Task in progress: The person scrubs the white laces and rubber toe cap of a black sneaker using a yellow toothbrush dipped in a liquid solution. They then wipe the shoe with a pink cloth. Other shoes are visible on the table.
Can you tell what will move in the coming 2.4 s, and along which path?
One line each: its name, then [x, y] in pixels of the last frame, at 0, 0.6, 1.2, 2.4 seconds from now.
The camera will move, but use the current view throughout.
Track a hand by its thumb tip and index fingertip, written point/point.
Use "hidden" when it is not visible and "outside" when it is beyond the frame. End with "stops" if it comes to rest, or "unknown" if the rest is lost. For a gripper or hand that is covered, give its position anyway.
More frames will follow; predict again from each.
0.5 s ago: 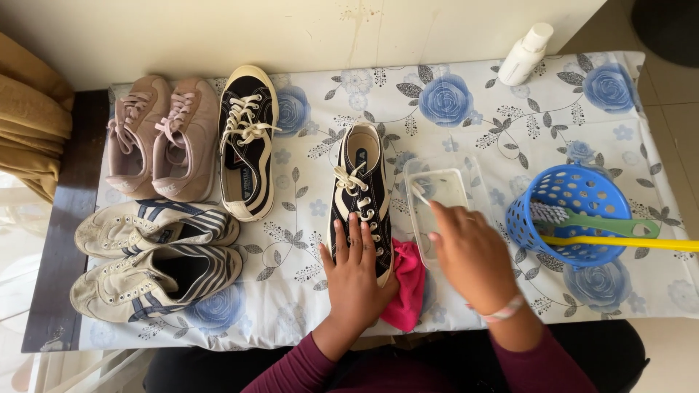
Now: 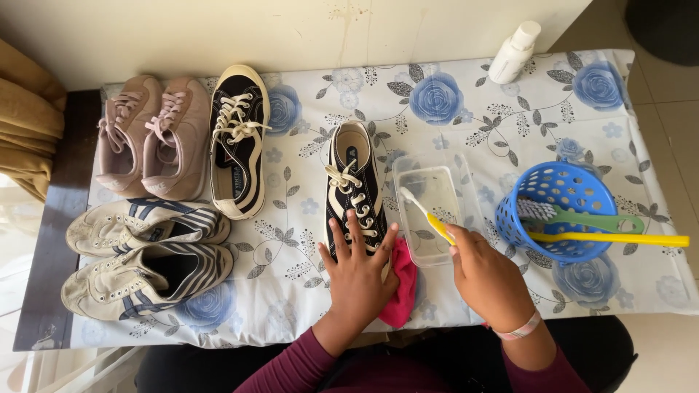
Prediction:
left hand: [394, 271]/[394, 222] [385, 268]/[410, 229] stops
right hand: [460, 251]/[450, 223] [458, 255]/[451, 225] [461, 250]/[456, 221] [440, 262]/[436, 230]

